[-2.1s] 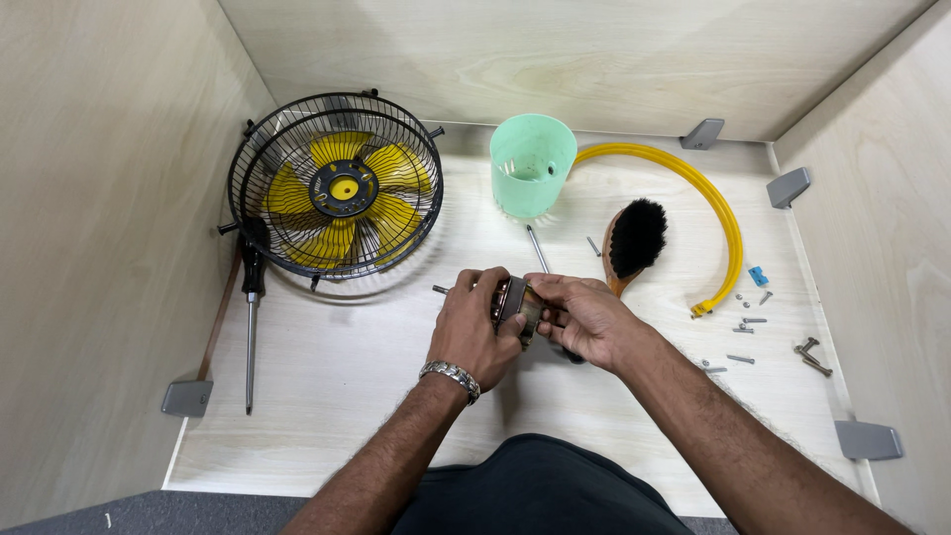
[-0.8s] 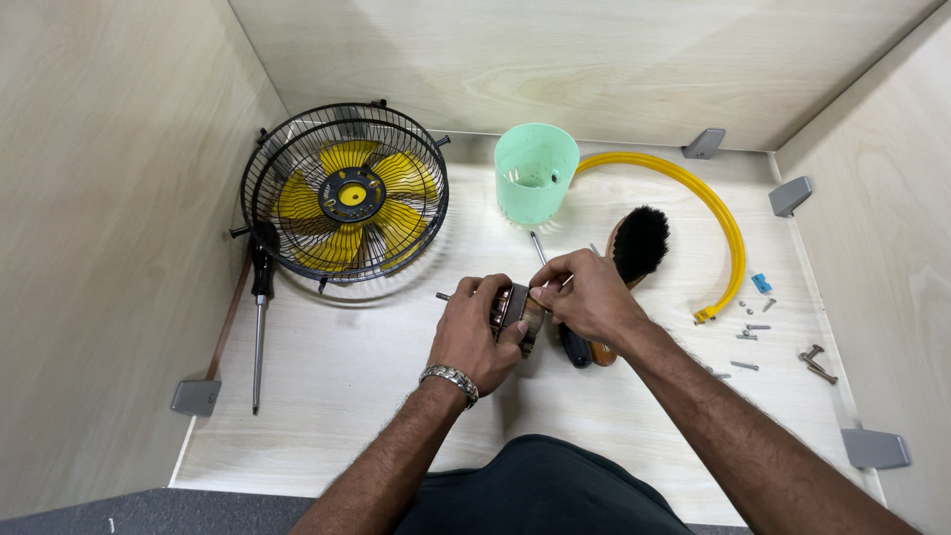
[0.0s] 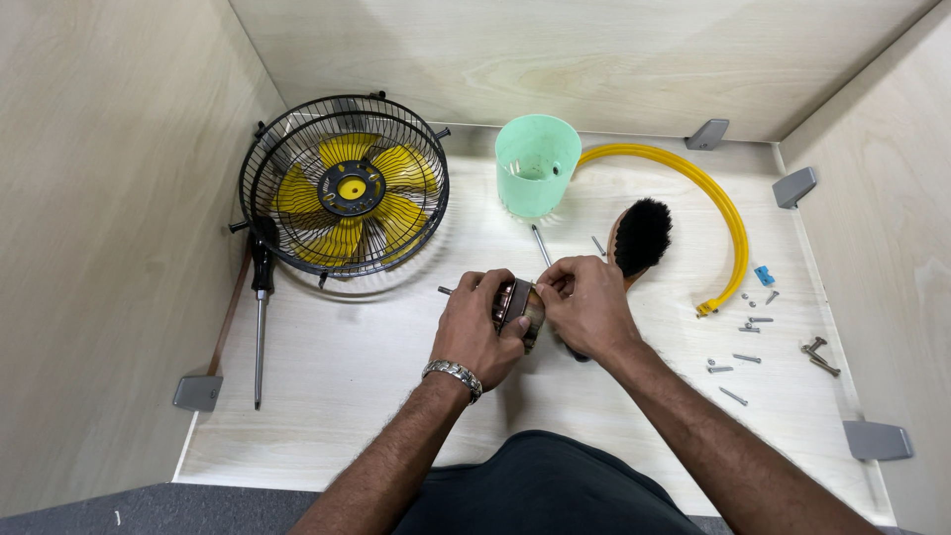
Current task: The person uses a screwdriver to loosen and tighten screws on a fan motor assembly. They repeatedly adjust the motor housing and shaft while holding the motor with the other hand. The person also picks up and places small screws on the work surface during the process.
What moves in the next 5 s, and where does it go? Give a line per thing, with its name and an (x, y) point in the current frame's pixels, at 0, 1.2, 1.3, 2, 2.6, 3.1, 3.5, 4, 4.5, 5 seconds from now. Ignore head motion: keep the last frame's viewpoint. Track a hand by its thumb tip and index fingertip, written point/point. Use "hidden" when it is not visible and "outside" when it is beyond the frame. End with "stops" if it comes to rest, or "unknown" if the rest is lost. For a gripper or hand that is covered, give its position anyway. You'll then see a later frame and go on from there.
right hand: (542, 287)/(542, 287) (527, 290)/(534, 281) (523, 299)/(540, 281) (530, 284)/(530, 276) (540, 290)/(542, 293) (555, 293)/(558, 279) (548, 287)/(548, 266) (548, 290)/(545, 275) (543, 284)/(544, 278) (546, 291)/(542, 291)

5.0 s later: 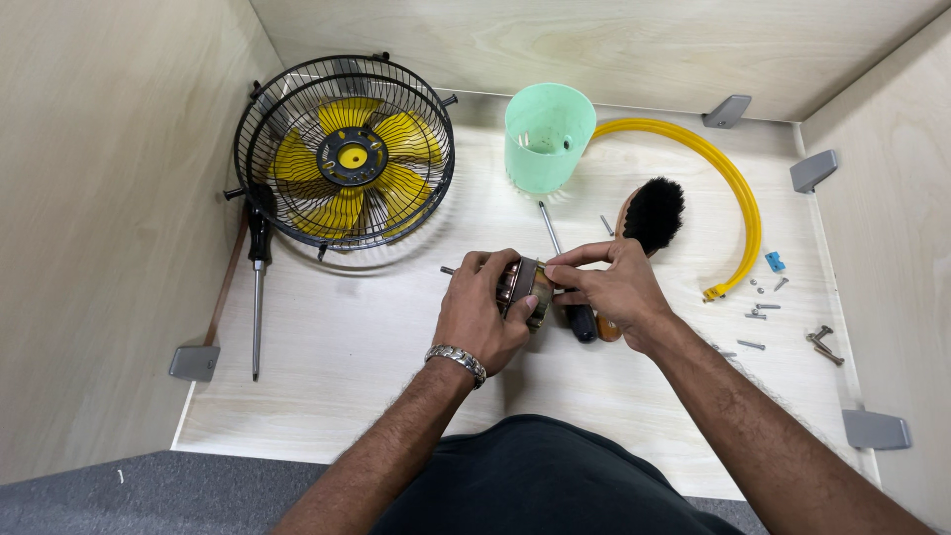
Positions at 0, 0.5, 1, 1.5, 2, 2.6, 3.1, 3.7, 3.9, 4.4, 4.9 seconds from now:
metal fan motor: (523, 287) (521, 286) (524, 288) (522, 290) (526, 297) (526, 309) stops
left hand: (532, 306)/(514, 260) (531, 307)/(511, 259) (532, 305)/(511, 260) (531, 305)/(507, 259) (531, 314)/(518, 267) (532, 321)/(533, 278) stops
right hand: (553, 271)/(549, 271) (548, 270)/(547, 266) (543, 254)/(548, 264) (548, 261)/(542, 267) (554, 260)/(552, 280) (568, 282)/(561, 295) (563, 283)/(561, 301) stops

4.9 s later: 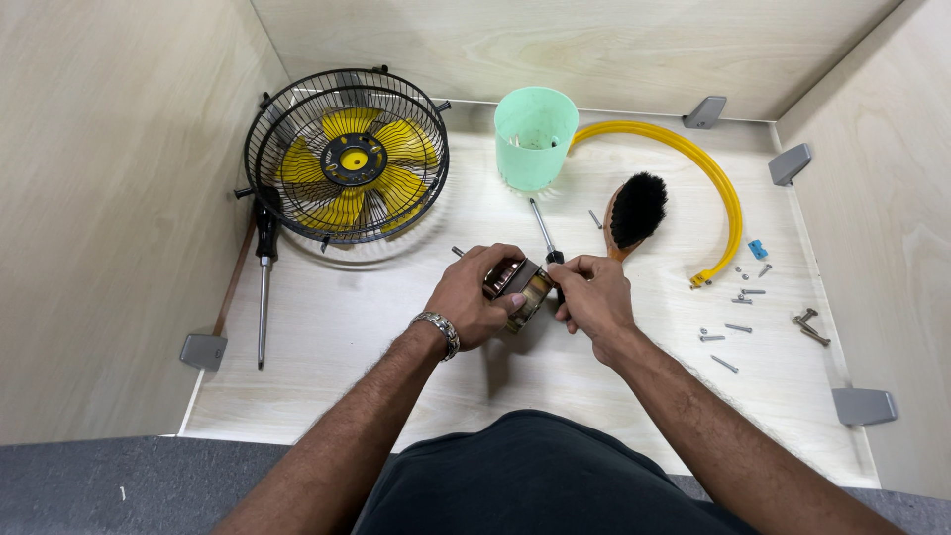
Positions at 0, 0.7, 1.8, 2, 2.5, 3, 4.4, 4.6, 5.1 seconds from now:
metal fan motor: (517, 291) (516, 291) (503, 270) (505, 268) (490, 247) stops
short black-handled screwdriver: (554, 259) (554, 259) (554, 259) (558, 255) (582, 253) (575, 303) (573, 314) (570, 314) (548, 320)
left hand: (521, 300)/(522, 263) (522, 301)/(523, 263) (481, 273)/(467, 243) (524, 314)/(496, 291) (469, 286)/(461, 253) (501, 292)/(466, 254) (492, 294)/(457, 254) (492, 294)/(456, 253) (484, 284)/(459, 249)
right hand: (549, 270)/(551, 284) (550, 275)/(550, 286) (559, 301)/(569, 293) (550, 287)/(580, 268) (585, 280)/(576, 292) (580, 335)/(584, 353) (569, 341)/(574, 357) (565, 341)/(570, 357) (553, 338)/(539, 362)

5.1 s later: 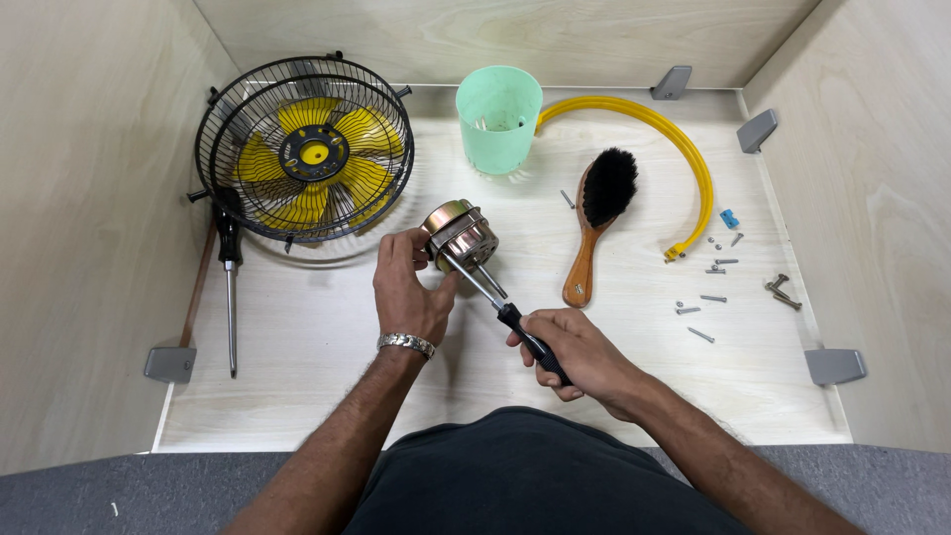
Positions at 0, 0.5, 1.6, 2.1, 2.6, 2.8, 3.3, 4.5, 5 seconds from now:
short black-handled screwdriver: (510, 315) (511, 310) (513, 297) (509, 304) (505, 306) (502, 307) (506, 307) (498, 298) (501, 293)
right hand: (529, 323)/(516, 348) (517, 316)/(515, 345) (516, 297)/(523, 324) (514, 298)/(509, 336) (502, 305)/(504, 334) (504, 301)/(506, 336) (517, 294)/(508, 329) (493, 305)/(509, 331) (501, 298)/(505, 327)

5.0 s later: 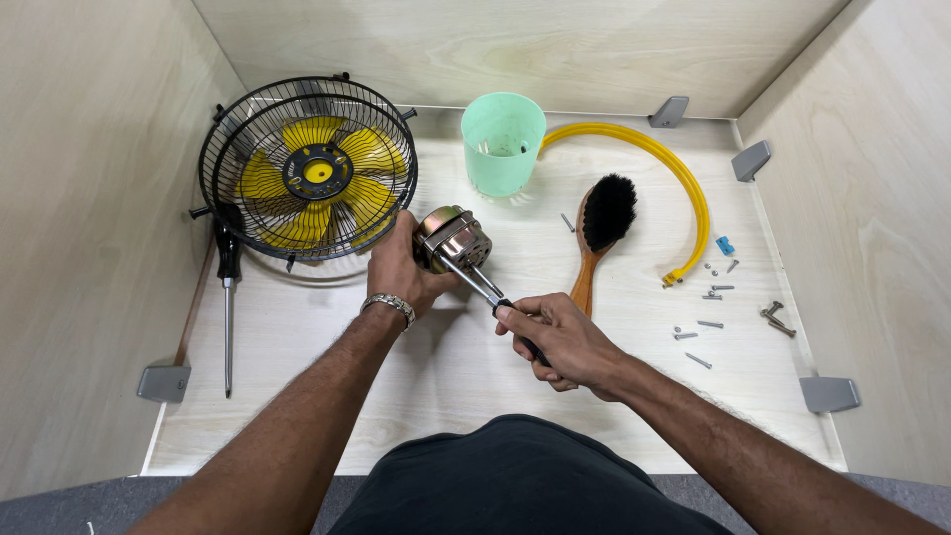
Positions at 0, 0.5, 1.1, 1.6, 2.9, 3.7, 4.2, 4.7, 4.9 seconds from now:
metal fan motor: (453, 241) (455, 238) (443, 257) (445, 268) (435, 271) (466, 285) (460, 282) (454, 288) (452, 288)
short black-handled screwdriver: (501, 306) (504, 305) (557, 298) (533, 282) (523, 276) stops
long silver screw: (568, 223) (568, 223) (568, 223) (568, 223) (568, 223) hidden hidden (487, 311) (458, 324)
left hand: (461, 280)/(426, 238) (462, 277)/(425, 237) (452, 290)/(415, 253) (464, 301)/(417, 242) (454, 311)/(396, 266) (487, 328)/(428, 285) (482, 322)/(425, 281) (470, 328)/(427, 285) (468, 333)/(422, 288)
right hand: (500, 312)/(503, 342) (506, 301)/(502, 336) (553, 327)/(554, 318) (517, 314)/(544, 291) (648, 268)/(653, 271) (591, 237)/(599, 238) (573, 256)/(582, 246) (502, 294)/(499, 300) (465, 322)/(467, 324)

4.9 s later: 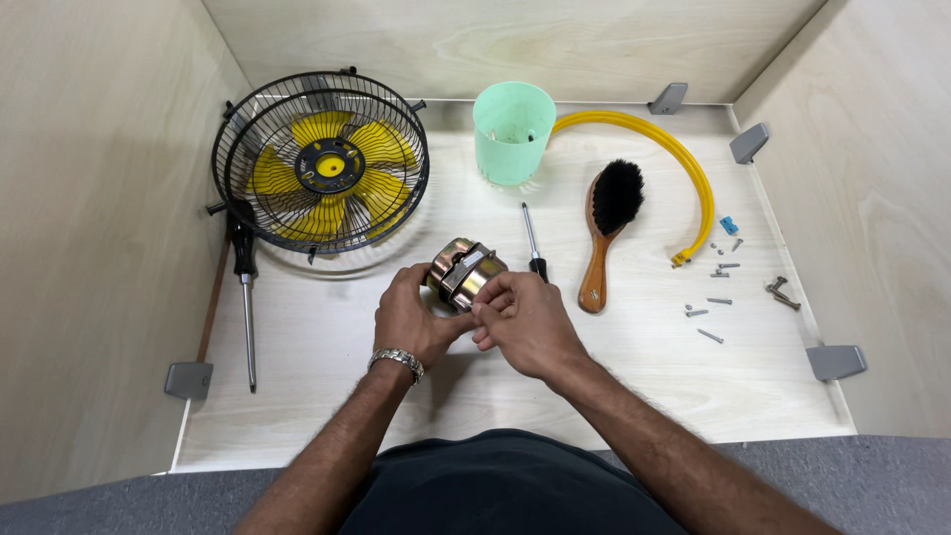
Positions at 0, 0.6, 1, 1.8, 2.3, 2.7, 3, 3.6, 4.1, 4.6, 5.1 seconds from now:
long silver screw: (473, 311) (450, 298) (443, 290) (447, 294) (450, 296) (461, 298) (460, 296) (463, 304) hidden hidden hidden
left hand: (482, 318)/(435, 273) (472, 313)/(433, 268) (473, 310)/(433, 269) (468, 324)/(435, 260) (469, 316)/(431, 269) (480, 315)/(428, 280) (492, 309)/(430, 286) (489, 315)/(435, 285) (456, 313)/(422, 258) (428, 258)/(411, 275) (483, 263)/(428, 261)
right hand: (480, 308)/(481, 309) (460, 305)/(466, 301) (451, 300)/(470, 280) (451, 309)/(457, 286) (456, 307)/(469, 304) (471, 306)/(475, 303) (473, 300)/(476, 298) (473, 320)/(470, 303) (608, 287)/(614, 282) (680, 300)/(695, 302) (686, 297)/(716, 297)

